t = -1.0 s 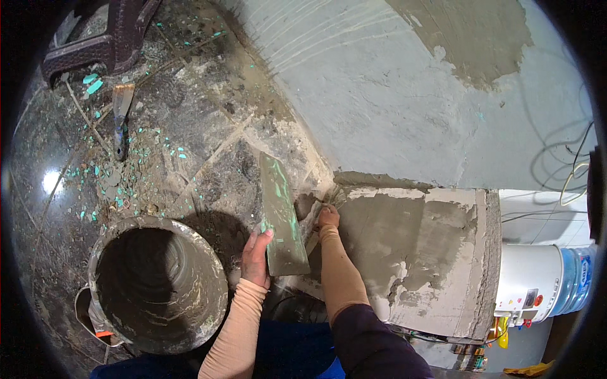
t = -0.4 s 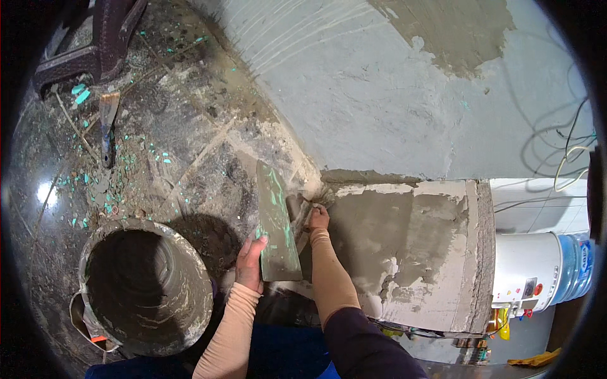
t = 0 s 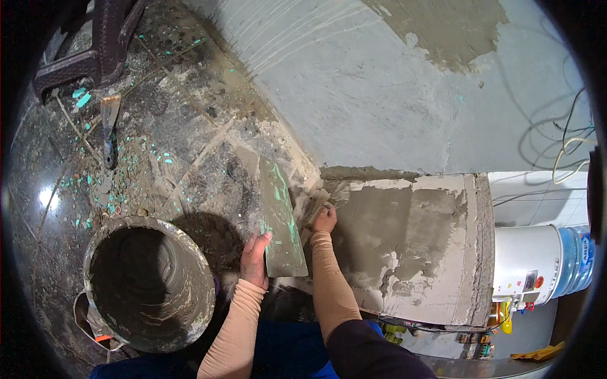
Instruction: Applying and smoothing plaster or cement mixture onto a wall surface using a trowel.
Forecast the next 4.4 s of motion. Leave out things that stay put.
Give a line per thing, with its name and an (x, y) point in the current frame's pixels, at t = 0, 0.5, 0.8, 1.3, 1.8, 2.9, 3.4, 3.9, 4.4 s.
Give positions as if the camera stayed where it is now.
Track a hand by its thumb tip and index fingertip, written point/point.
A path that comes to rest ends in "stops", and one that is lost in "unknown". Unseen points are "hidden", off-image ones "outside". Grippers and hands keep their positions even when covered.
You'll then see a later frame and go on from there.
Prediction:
green cement-covered plastering float: (280, 219) (271, 220) (277, 223) (279, 222) (274, 219) (278, 219) (264, 217) (285, 221) (274, 217)
small pointed trowel: (325, 198) (338, 198) (322, 194) (346, 196) (346, 188) (385, 173) (351, 180) (420, 174) (353, 180)
left hand: (266, 236)/(269, 226) (256, 237)/(260, 229) (261, 239)/(263, 231) (265, 237)/(269, 231) (261, 232)/(263, 224) (264, 232)/(265, 226) (254, 230)/(255, 224) (271, 233)/(272, 227) (261, 232)/(261, 223)
right hand: (323, 206)/(325, 202) (323, 210)/(326, 206) (313, 201)/(314, 198) (331, 206)/(335, 202) (356, 196)/(362, 188) (403, 174)/(404, 172) (366, 184)/(366, 178) (444, 175)/(444, 172) (375, 183)/(376, 180)

